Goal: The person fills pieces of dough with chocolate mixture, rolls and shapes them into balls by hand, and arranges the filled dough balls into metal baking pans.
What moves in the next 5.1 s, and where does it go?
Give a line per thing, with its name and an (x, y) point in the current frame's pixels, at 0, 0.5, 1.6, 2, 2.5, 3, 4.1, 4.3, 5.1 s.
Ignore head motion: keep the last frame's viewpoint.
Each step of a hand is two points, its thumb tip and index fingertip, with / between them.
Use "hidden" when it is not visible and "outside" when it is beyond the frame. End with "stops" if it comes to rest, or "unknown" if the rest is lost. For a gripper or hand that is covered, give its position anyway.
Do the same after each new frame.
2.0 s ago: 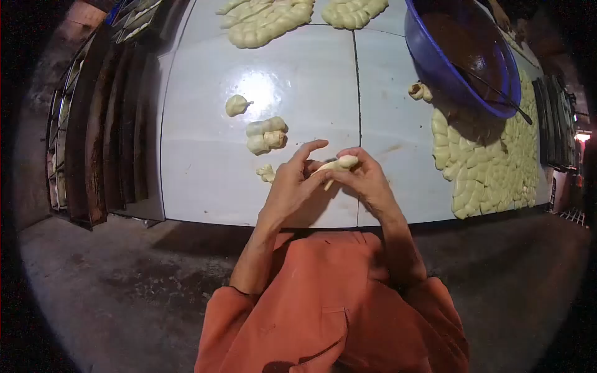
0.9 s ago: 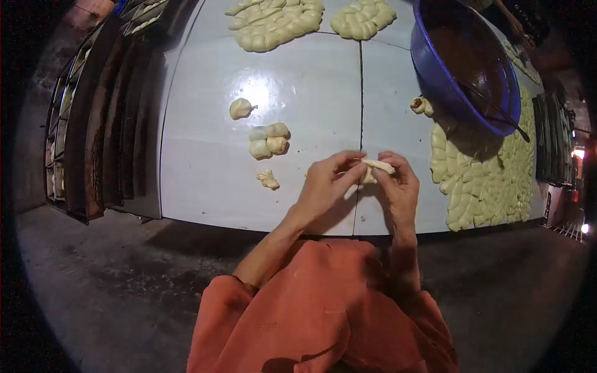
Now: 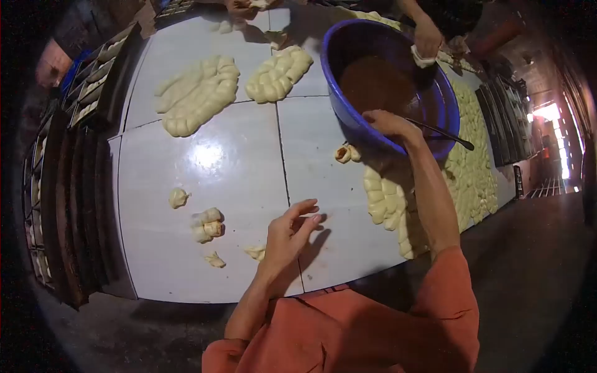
small pale dough piece: (369, 118) (374, 108) (266, 195) (265, 209) (259, 213) (245, 235) (230, 216) stops
small pale dough piece: (257, 252) (257, 252) (257, 252) (257, 252) (257, 252) (257, 252) (260, 247) (263, 245) (327, 212)
left hand: (316, 214)/(314, 199) (317, 212)/(316, 198) (247, 196)/(253, 186) (247, 201)/(255, 195) (243, 214)/(249, 204) (237, 233)/(243, 227) (251, 258)/(246, 246) (254, 255)/(257, 248) (320, 210)/(321, 209)
right hand: (362, 119)/(362, 115) (367, 98)/(364, 103) (256, 200)/(258, 200) (260, 214)/(256, 203) (249, 223)/(253, 206) (239, 242)/(238, 224) (255, 247)/(252, 238) (264, 245)/(261, 232) (329, 216)/(328, 201)

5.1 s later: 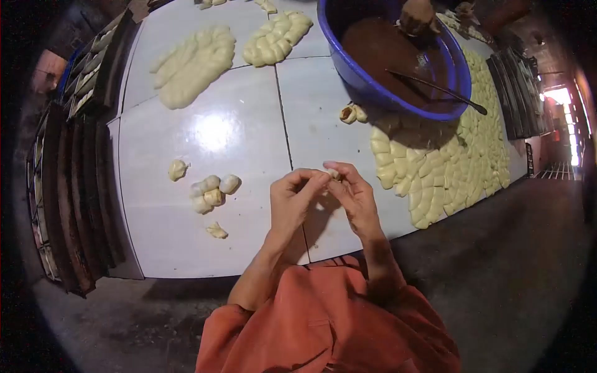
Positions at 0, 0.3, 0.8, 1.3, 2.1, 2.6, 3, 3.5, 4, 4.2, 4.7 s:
small pale dough piece: (331, 174) (341, 171) (397, 99) (377, 78) (275, 155) (264, 187) (250, 179) (257, 195) (250, 206) (220, 167) (224, 194)
left hand: (323, 171)/(324, 171) (322, 157)/(311, 132) (372, 162)/(356, 134) (320, 171)/(319, 160) (268, 157)/(274, 145) (251, 166)/(258, 162) (242, 183)/(248, 168) (245, 194)/(252, 179) (237, 198)/(244, 186) (214, 206)/(189, 180) (217, 200)/(211, 177)
right hand: (333, 178)/(332, 162) (341, 168)/(345, 161) (417, 80)/(407, 81) (367, 66)/(367, 71) (277, 173)/(277, 149) (262, 177)/(260, 172) (252, 191)/(249, 176) (253, 184)/(260, 183) (245, 212)/(245, 199) (221, 165)/(218, 153) (223, 203)/(213, 178)

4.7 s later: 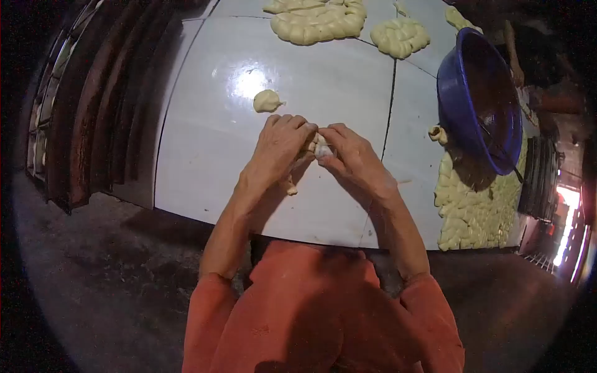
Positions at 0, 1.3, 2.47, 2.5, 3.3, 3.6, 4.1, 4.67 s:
small pale dough piece: hidden (427, 234) (432, 209) (436, 208) (431, 191) (454, 186) (482, 121) (492, 128)
left hand: (308, 153)/(315, 127) (420, 240)/(428, 206) (388, 190)/(394, 179) (388, 188)/(395, 175) (429, 191)/(427, 182) (475, 196)/(472, 147) (445, 171)/(441, 148) (454, 164)/(448, 153)
right hand: (324, 159)/(323, 129) (437, 235)/(439, 224) (436, 209)/(436, 200) (445, 209)/(444, 200) (438, 189)/(438, 182) (460, 187)/(462, 180) (489, 114)/(486, 112) (502, 115)/(500, 114)

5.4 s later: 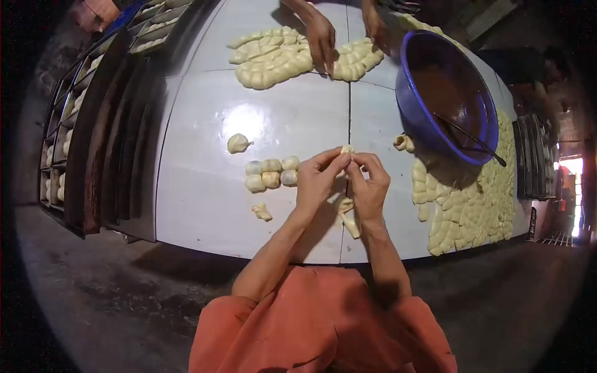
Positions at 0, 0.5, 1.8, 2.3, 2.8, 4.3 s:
small pale dough piece: (347, 154) (348, 162) (310, 176) stops
small pale dough piece: (349, 218) (349, 218) (349, 218) (369, 212) (396, 213) (422, 168)
left hand: (345, 152)/(344, 146) (348, 162)/(348, 154) (306, 181)/(304, 164) (365, 215)/(362, 207) (374, 210)/(373, 202) (418, 207)/(394, 152)
right hand: (350, 160)/(351, 152) (353, 167)/(355, 159) (353, 186)/(354, 170) (379, 190)/(374, 185) (391, 213)/(391, 204) (439, 157)/(433, 151)

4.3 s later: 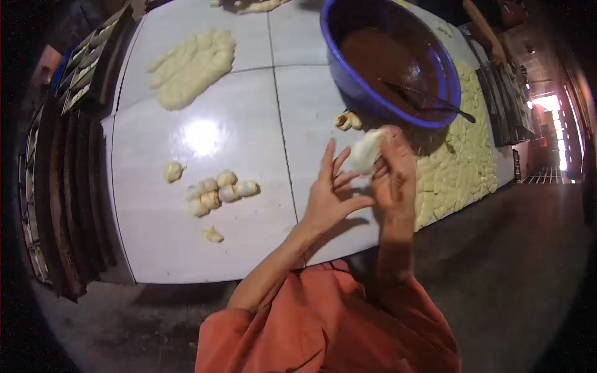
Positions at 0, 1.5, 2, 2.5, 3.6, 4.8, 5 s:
cluster of filled dough balls: (212, 193) (212, 193) (212, 193) (212, 193) (212, 193) (199, 198) (195, 200)
small pale dough piece: (365, 152) (282, 165) (262, 187) (257, 180) (242, 190) hidden hidden
left hand: (370, 198)/(330, 139) (256, 162)/(264, 156) (250, 168)/(254, 163) (247, 183)/(251, 172) (230, 195)/(218, 163) (196, 208)/(194, 184) (197, 204)/(193, 183)
right hand: (381, 136)/(373, 129) (284, 176)/(289, 145) (260, 177)/(256, 170) (251, 190)/(251, 177) (241, 178)/(244, 161) (210, 205)/(204, 179) (203, 209)/(194, 177)

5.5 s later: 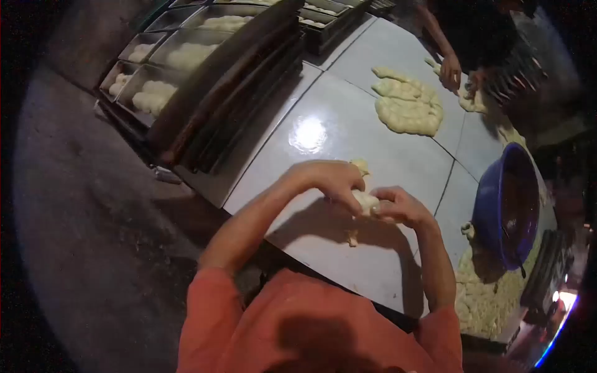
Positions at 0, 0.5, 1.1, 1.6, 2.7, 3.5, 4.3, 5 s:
cluster of filled dough balls: (365, 202) (192, 27) (159, 10) (176, 26) hidden hidden hidden hidden
clump of cut dough pieces: hidden hidden hidden hidden (460, 268) (462, 265) (380, 219) (379, 223)
left hand: (355, 213)/(349, 201) (176, 28)/(182, 32) (154, 21)/(168, 4) (167, 31)/(182, 19) unknown
right hand: (373, 210)/(366, 200) (198, 9)/(208, 25) (149, 18)/(166, 6) (172, 19)/(176, 12) unknown

